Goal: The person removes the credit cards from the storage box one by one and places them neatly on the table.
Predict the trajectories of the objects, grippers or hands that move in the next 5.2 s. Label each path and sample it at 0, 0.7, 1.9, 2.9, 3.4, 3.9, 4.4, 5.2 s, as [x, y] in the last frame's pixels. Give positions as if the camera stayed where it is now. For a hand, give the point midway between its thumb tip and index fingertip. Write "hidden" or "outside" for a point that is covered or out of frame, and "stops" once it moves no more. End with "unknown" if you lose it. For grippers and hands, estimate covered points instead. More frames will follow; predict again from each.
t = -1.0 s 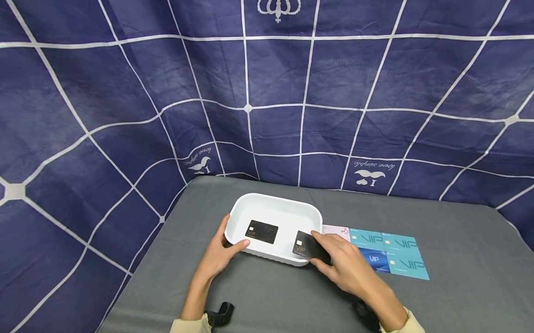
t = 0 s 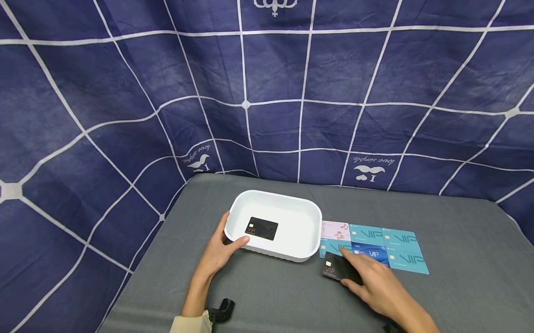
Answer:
right hand: [338, 269] [334, 273] [335, 272] [306, 271] [265, 241] [251, 220] [255, 225] [258, 222]

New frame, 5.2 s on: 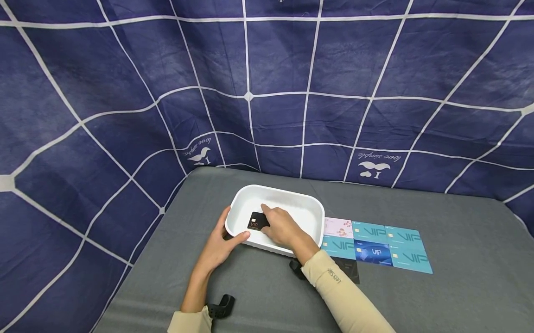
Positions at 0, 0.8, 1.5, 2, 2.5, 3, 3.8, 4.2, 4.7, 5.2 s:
black VIP card: [262, 222] [262, 222] [259, 220] [260, 221] [284, 231] [314, 249] [370, 275] [378, 275] stops
right hand: [259, 218] [258, 219] [254, 217] [257, 219] [280, 230] [312, 251] [368, 275] [376, 275] stops

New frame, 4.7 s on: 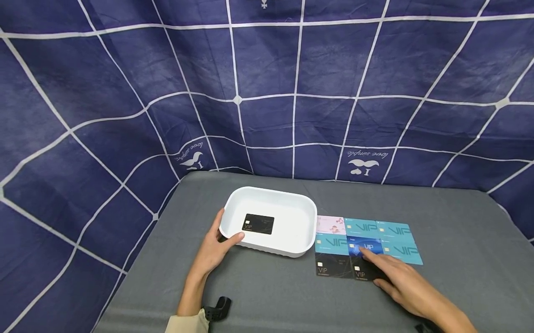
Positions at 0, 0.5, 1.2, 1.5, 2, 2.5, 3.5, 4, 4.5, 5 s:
right hand: [367, 269] [367, 269] [367, 270] [368, 270] [350, 267] [301, 244] [242, 217] [246, 220] [250, 217] [252, 219]

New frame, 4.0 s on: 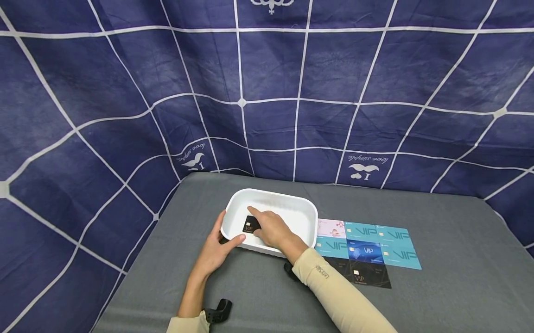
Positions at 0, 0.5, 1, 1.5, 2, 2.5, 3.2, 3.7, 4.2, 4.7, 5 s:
right hand: [247, 222] [251, 219] [254, 221] [250, 222] [249, 229] [250, 223] [250, 221] [248, 228] [249, 233] [246, 236] [246, 230]

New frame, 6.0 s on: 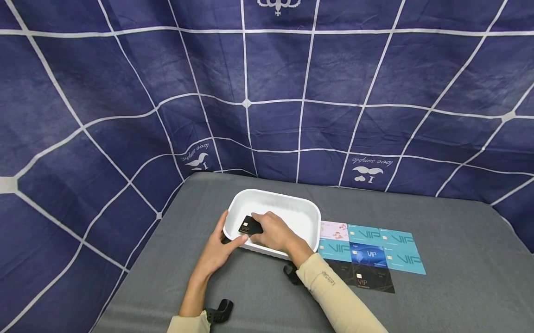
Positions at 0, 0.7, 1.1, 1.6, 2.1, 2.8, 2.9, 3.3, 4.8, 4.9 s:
black VIP card: [253, 227] [255, 224] [278, 228] [311, 243] [344, 267] [408, 276] [410, 279] stops
right hand: [247, 227] [249, 224] [272, 230] [305, 246] [338, 270] [405, 281] stops

